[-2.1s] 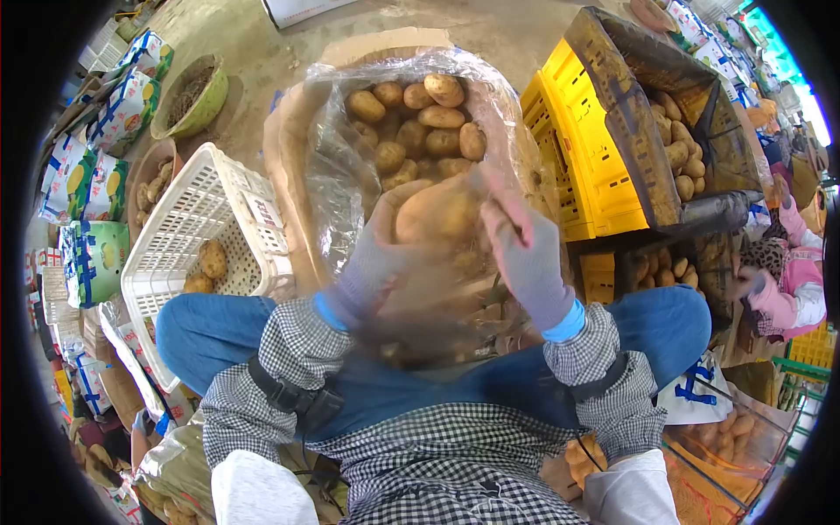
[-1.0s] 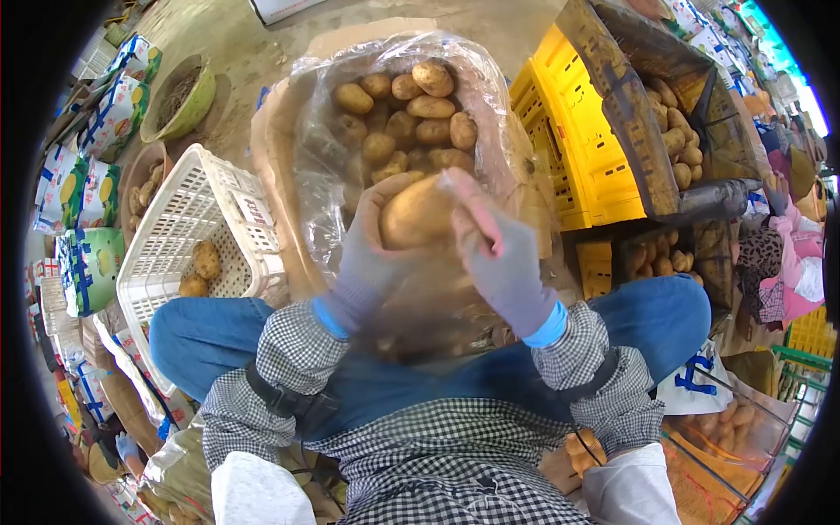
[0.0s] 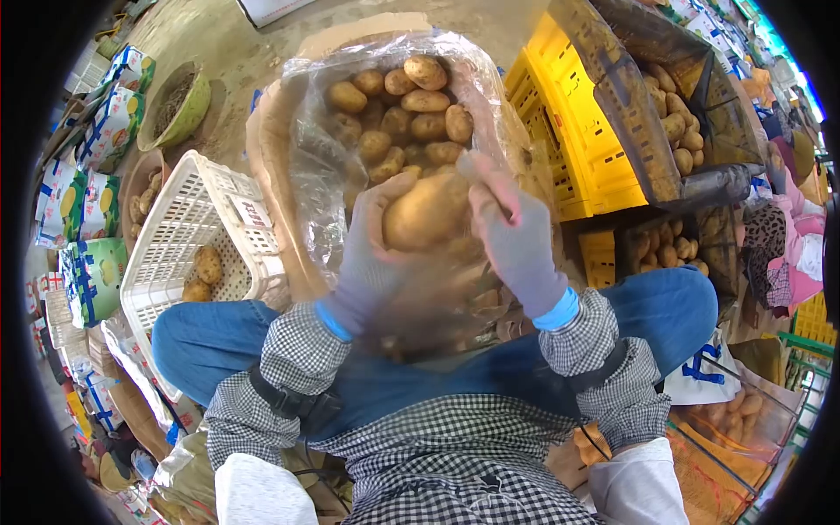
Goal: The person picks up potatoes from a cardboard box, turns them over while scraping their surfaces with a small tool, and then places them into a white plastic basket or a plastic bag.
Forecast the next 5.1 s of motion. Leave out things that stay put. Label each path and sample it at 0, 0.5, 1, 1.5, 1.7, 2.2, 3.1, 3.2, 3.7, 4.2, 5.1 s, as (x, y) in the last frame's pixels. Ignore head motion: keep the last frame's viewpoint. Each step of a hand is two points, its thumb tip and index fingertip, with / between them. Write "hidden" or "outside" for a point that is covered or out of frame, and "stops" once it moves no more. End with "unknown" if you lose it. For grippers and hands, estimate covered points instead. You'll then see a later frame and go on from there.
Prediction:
large oblong potato: (427, 210) (421, 205) (415, 209) (421, 209) (427, 199) (425, 219) (417, 203) (424, 196) (422, 191) (429, 186) (405, 184)
small pink-handled knife: (487, 188) (478, 186) (465, 200) (472, 199) (447, 228) (462, 202) (467, 199) (453, 239) (523, 168) (515, 173) (497, 184)
left hand: (436, 252)/(401, 181) (433, 247)/(401, 173) (424, 243)/(397, 175) (424, 243)/(404, 175) (437, 239)/(407, 172) (431, 246)/(411, 177) (437, 241)/(407, 165) (437, 242)/(404, 162) (427, 243)/(403, 160) (412, 226)/(400, 150) (421, 223)/(378, 150)
right hand: (467, 207)/(463, 173) (458, 205)/(454, 165) (443, 214)/(434, 175) (459, 210)/(456, 173) (440, 234)/(431, 191) (443, 221)/(434, 181) (454, 210)/(452, 171) (447, 231)/(436, 193) (500, 168)/(498, 134) (454, 213)/(447, 145) (482, 189)/(480, 144)

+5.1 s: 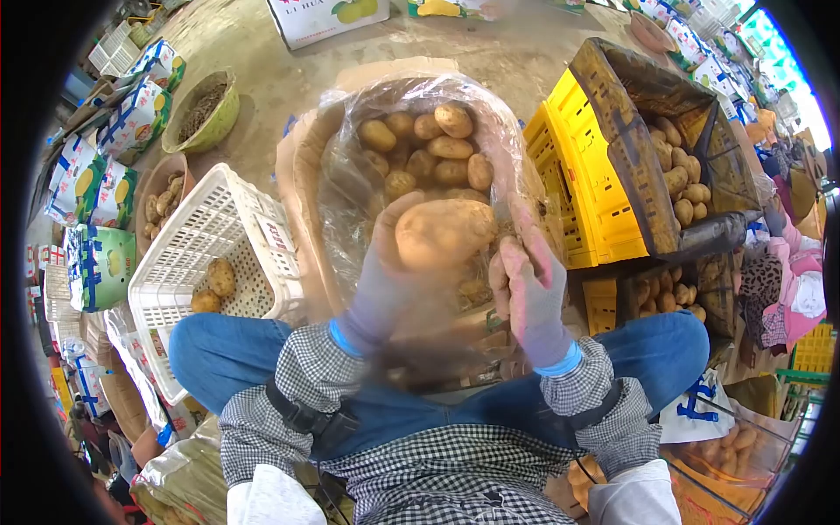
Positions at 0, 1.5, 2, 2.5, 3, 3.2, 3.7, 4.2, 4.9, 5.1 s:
large oblong potato: (445, 232) (444, 243) (441, 255) (443, 253) (467, 248) (466, 245) (434, 244) (430, 249) (426, 249) (425, 252)
small pink-handled knife: (524, 239) (465, 291) (487, 261) (468, 275) (491, 257) (501, 250) (527, 229) (469, 264) (461, 270) (465, 257)
left hand: (458, 268)/(421, 198) (452, 278)/(416, 208) (448, 280)/(432, 222) (444, 282)/(426, 222) (456, 264)/(438, 207) (460, 276)/(444, 205) (396, 220)/(448, 214) (394, 230)/(442, 225) (412, 246)/(440, 237) (403, 239)/(437, 233)
right hand: (512, 243)/(510, 202) (471, 276)/(458, 245) (478, 261)/(471, 228) (465, 276)/(463, 239) (496, 245)/(467, 217) (484, 278)/(475, 209) (505, 243)/(504, 198) (468, 266)/(459, 223) (455, 273)/(443, 240) (455, 272)/(444, 238)

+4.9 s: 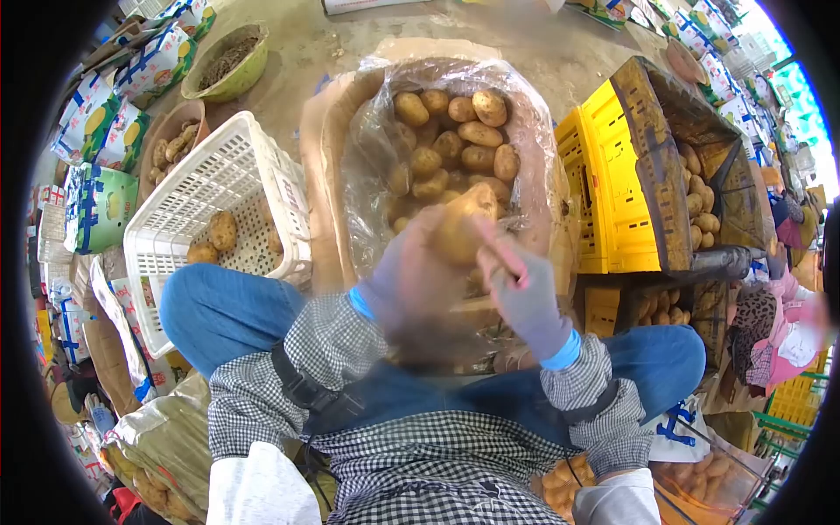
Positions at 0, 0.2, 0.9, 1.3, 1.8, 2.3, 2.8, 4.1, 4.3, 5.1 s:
large oblong potato: (463, 224) (462, 227) (464, 219) (457, 218) (463, 213) (513, 224) (322, 182) (160, 504) (160, 506) hidden
small pink-handled knife: (493, 251) (501, 238) (470, 275) (506, 256) (533, 240) hidden hidden hidden hidden hidden
left hand: (451, 219)/(477, 215) (444, 210)/(477, 210) (438, 206)/(494, 224) (425, 202)/(460, 199) (433, 195)/(466, 174) (476, 240)/(483, 195) (352, 236)/(306, 127) (187, 513)/(166, 517) (192, 507)/(164, 513) outside
right hand: (487, 253)/(481, 218) (489, 252)/(482, 217) (472, 274)/(457, 243) (497, 258)/(493, 217) (523, 240)/(518, 208) (548, 224)/(514, 198) (522, 186)/(505, 180) (489, 191)/(471, 172) (491, 188)/(472, 174) (506, 196)/(490, 198)

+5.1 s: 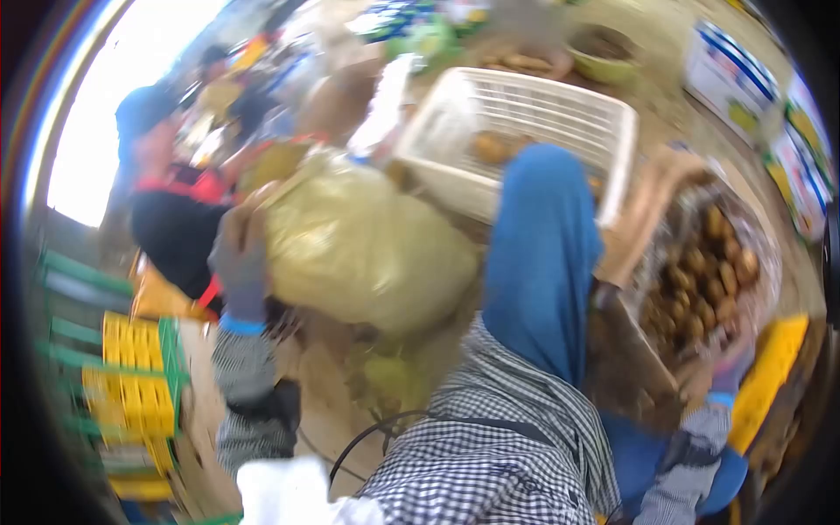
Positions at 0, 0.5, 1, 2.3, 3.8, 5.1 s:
small pink-handled knife: hidden (778, 363) (773, 399) hidden (731, 339) (742, 339)
left hand: (253, 218)/(251, 210) (719, 189)/(735, 168) (684, 291)/(697, 275) (747, 295)/(749, 325) (726, 305)/(731, 314) (731, 294)/(736, 305)
right hand: (743, 319)/(734, 313) (783, 365)/(779, 347) (770, 403)/(768, 391) (734, 338)/(738, 318) (722, 342)/(738, 319) (735, 340)/(742, 323)

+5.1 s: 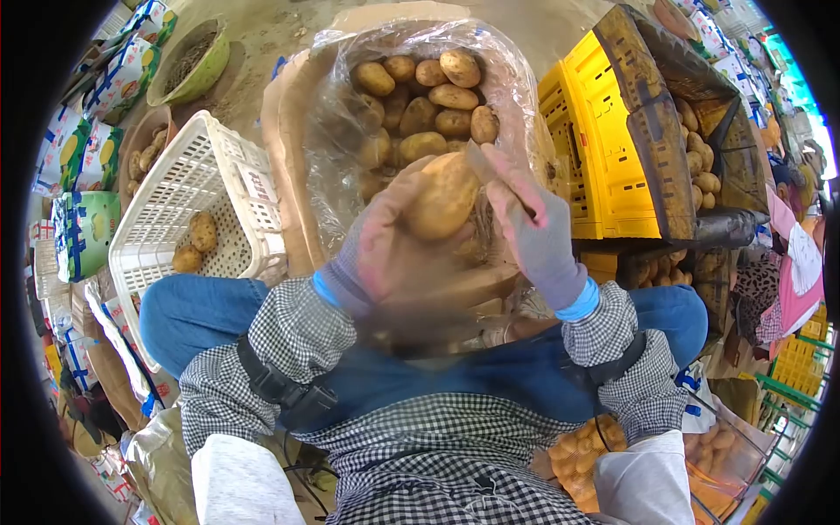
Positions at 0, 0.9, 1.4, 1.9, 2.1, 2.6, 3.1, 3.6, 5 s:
small pink-handled knife: (500, 184) (503, 198) (479, 214) (452, 248) (505, 182) (507, 190) (520, 191) hidden (519, 164)
oval yellow potato: (442, 196) (446, 203) (443, 202) (438, 202) (445, 203) (444, 201) (476, 211) (459, 192) (432, 194)
left hand: (413, 173)/(446, 159) (417, 175)/(445, 162) (412, 179)/(440, 162) (402, 190)/(435, 168) (412, 181)/(438, 162) (431, 196)/(435, 157) (481, 237)/(484, 170) (472, 239)/(445, 151) (410, 174)/(448, 163)
right hand: (489, 200)/(479, 167) (481, 208)/(473, 164) (465, 231)/(452, 189) (457, 250)/(437, 213) (500, 185)/(492, 154) (500, 193)/(492, 160) (506, 173)/(480, 174) (496, 215)/(480, 157) (516, 170)/(513, 121)

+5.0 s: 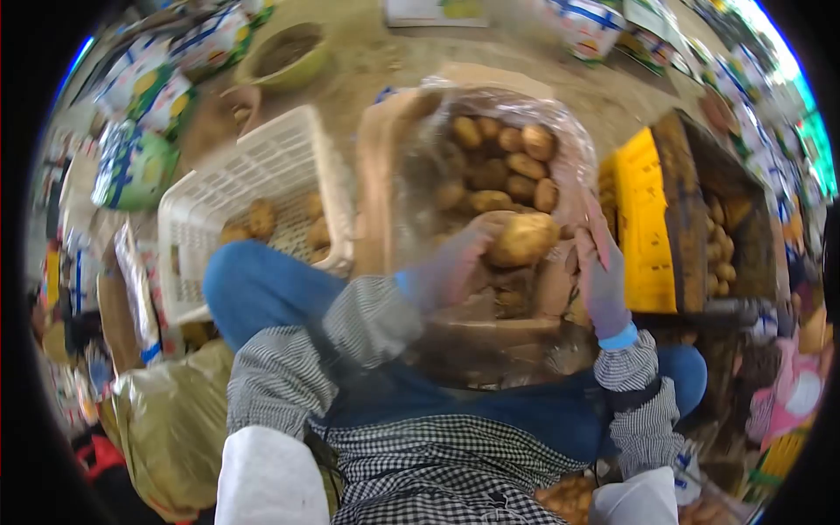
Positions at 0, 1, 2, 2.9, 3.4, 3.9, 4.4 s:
small pink-handled knife: (587, 230) (555, 249) hidden hidden hidden hidden (668, 265)
oval yellow potato: (521, 239) (520, 232) (530, 248) (546, 270) (758, 391) hidden hidden
slender brown potato: (526, 165) (526, 165) (526, 165) (526, 165) (526, 165) (531, 163) (562, 230)
left hand: (512, 219)/(536, 219) (499, 222)/(531, 227) (535, 246)/(534, 220) (562, 268)/(550, 237) (524, 186)/(534, 164) (527, 170)/(528, 157) (560, 211)/(553, 211)
right hand: (585, 234)/(588, 198) (544, 259)/(541, 226) (572, 237)/(556, 224) (572, 258)/(540, 246) (763, 400)/(760, 373) (714, 408)/(718, 397) (655, 275)/(652, 248)

